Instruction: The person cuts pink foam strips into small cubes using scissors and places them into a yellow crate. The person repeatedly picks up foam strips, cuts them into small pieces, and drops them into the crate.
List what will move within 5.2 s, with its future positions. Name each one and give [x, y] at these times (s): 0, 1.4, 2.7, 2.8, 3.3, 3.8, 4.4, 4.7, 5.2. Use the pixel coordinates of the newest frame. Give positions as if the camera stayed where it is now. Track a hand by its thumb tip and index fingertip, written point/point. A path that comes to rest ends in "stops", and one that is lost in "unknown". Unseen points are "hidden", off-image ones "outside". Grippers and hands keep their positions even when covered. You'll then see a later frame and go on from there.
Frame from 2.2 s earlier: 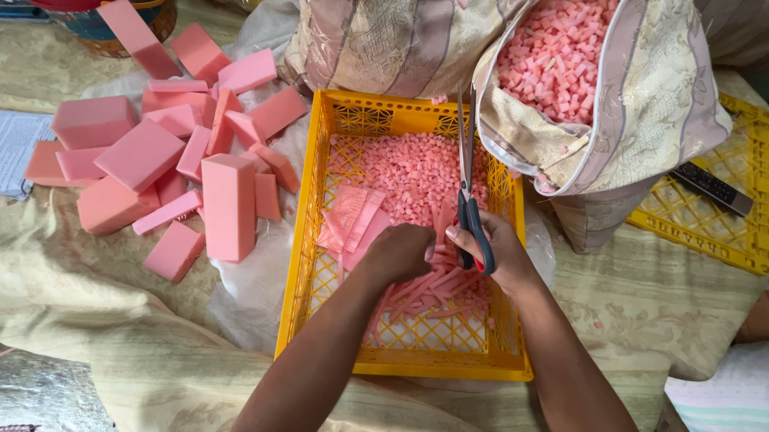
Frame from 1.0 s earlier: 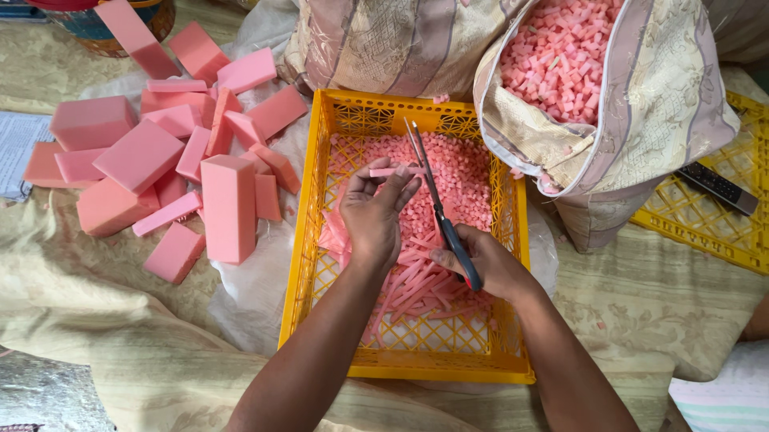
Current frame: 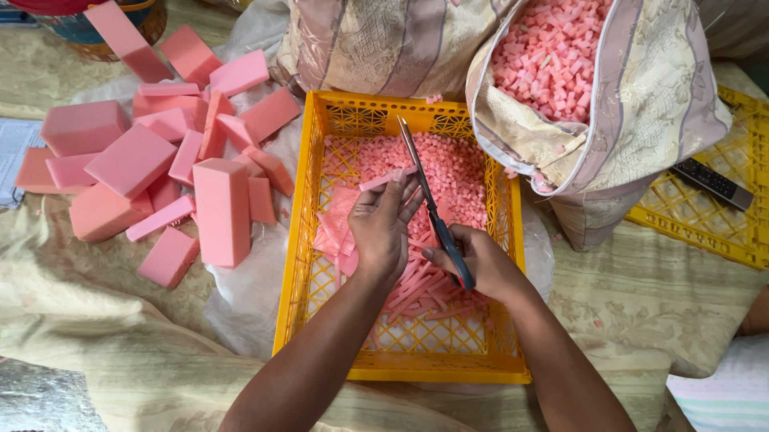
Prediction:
pink foam strips: [388, 180] [390, 180] [385, 179] [386, 177] [393, 178] [404, 178] [406, 176] stops
left hand: [394, 179]/[398, 178] [393, 179]/[399, 176] [388, 179]/[396, 167] [391, 180]/[394, 165] [396, 181]/[401, 172] [400, 180]/[408, 176] [402, 183]/[408, 177] [404, 181]/[413, 175] [407, 180]/[416, 174]

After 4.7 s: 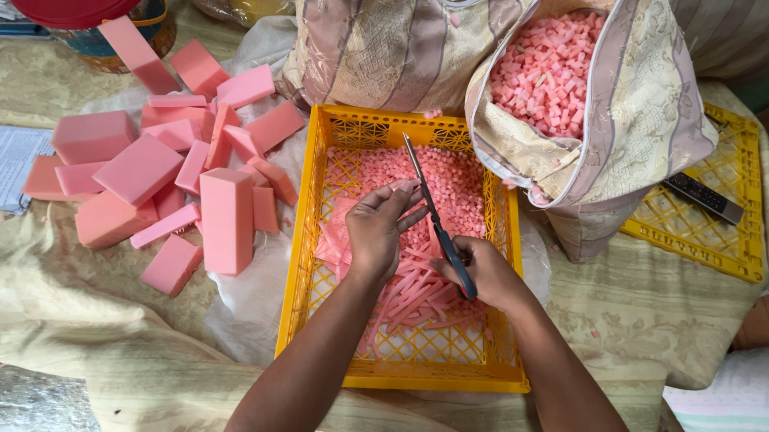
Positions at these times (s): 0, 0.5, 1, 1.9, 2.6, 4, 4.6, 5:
dark-handled scissors: [435, 220] [437, 220] [436, 216] [435, 221] [435, 222] [488, 195] [488, 192] [448, 214]
pink foam strips: hidden hidden hidden hidden hidden hidden [431, 233] [387, 166]
left hand: [403, 189]/[411, 184] [406, 189]/[414, 183] [404, 189]/[409, 182] [400, 187]/[406, 185] [407, 188]/[414, 185] [440, 257]/[441, 250] [429, 213]/[431, 206] [364, 171]/[352, 161]
right hand: [431, 265]/[446, 268] [434, 265]/[444, 267] [435, 262]/[440, 260] [434, 269]/[437, 262] [433, 267]/[440, 265] [466, 239]/[460, 220] [467, 234]/[460, 216] [437, 256]/[443, 261]

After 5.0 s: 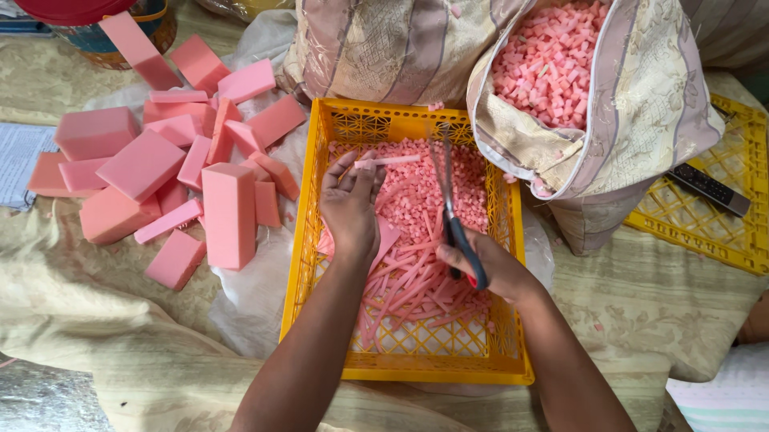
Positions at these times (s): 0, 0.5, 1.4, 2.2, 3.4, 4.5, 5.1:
pink foam strips: [387, 161] [413, 182] [405, 184] [404, 180] [395, 172] [405, 177] [405, 180]
left hand: [364, 166]/[352, 156] [394, 179]/[389, 167] [407, 183]/[411, 182] [400, 179]/[407, 179] [392, 177]/[390, 172] [400, 182]/[406, 179] [403, 185]/[409, 180]

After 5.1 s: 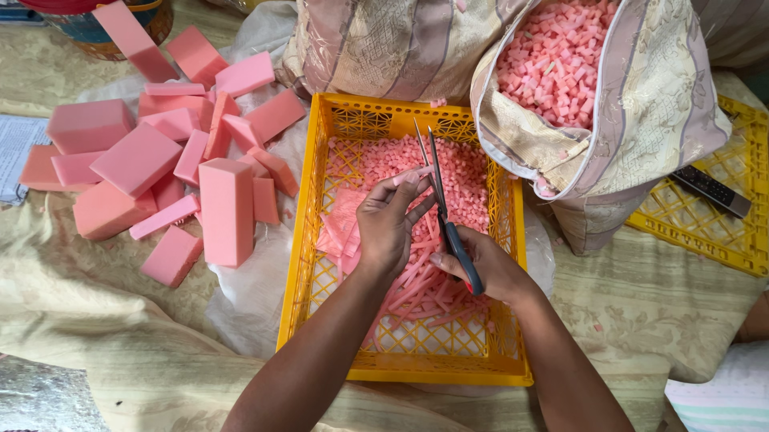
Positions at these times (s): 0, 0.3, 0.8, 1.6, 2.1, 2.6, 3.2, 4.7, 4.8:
left hand: [407, 181]/[413, 176] [407, 181]/[415, 175] [410, 184]/[415, 176] [403, 182]/[409, 178] [409, 183]/[415, 179] [411, 184]/[418, 181] [412, 187]/[415, 183] [388, 160]/[383, 148] [399, 167]/[397, 160]

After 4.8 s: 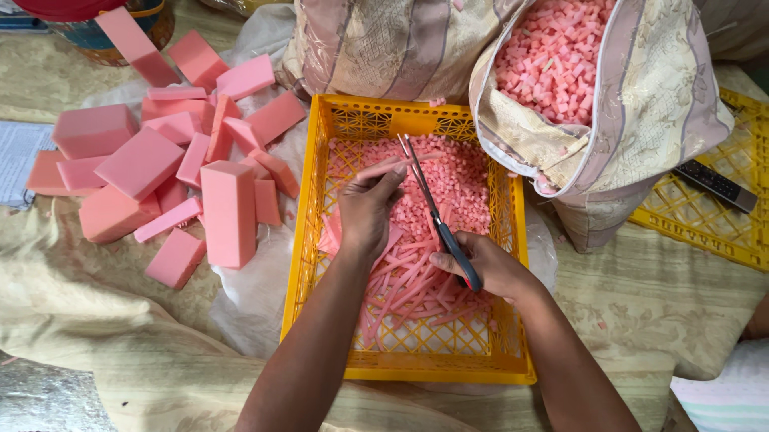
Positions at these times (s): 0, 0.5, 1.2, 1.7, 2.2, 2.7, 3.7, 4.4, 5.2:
pink foam strips: [383, 169] [391, 180] [391, 181] [396, 183] [396, 183] [396, 184] [403, 182] [401, 183] [389, 184]
left hand: [397, 173]/[395, 166] [398, 177]/[409, 176] [398, 179]/[399, 179] [406, 184]/[406, 182] [406, 186]/[410, 180] [408, 187]/[410, 178] [402, 183]/[406, 183] [403, 186]/[408, 182] [389, 190]/[395, 180]

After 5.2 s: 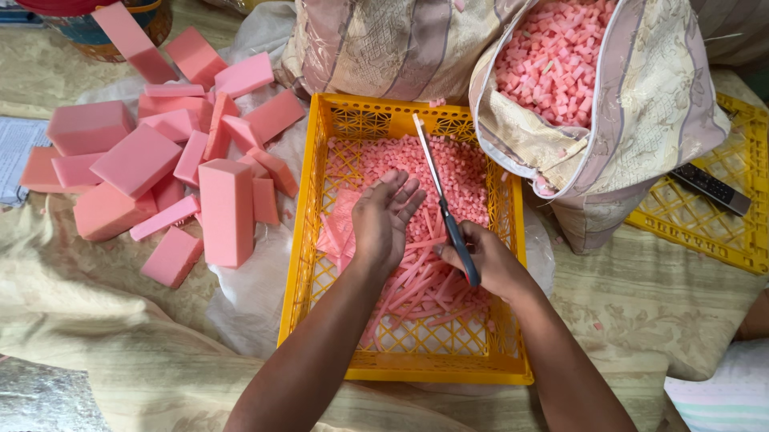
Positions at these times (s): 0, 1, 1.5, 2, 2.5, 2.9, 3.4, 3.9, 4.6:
pink foam strips: [389, 179] [410, 185] [407, 179] [402, 176] [408, 171] [404, 173] [408, 173] stops
left hand: [389, 185]/[395, 175] [411, 190]/[411, 177] [407, 181]/[406, 172] [396, 175]/[397, 169] [403, 177]/[412, 173] [398, 174]/[408, 174] [405, 177]/[413, 173] [409, 178]/[416, 175] [409, 182]/[417, 177]

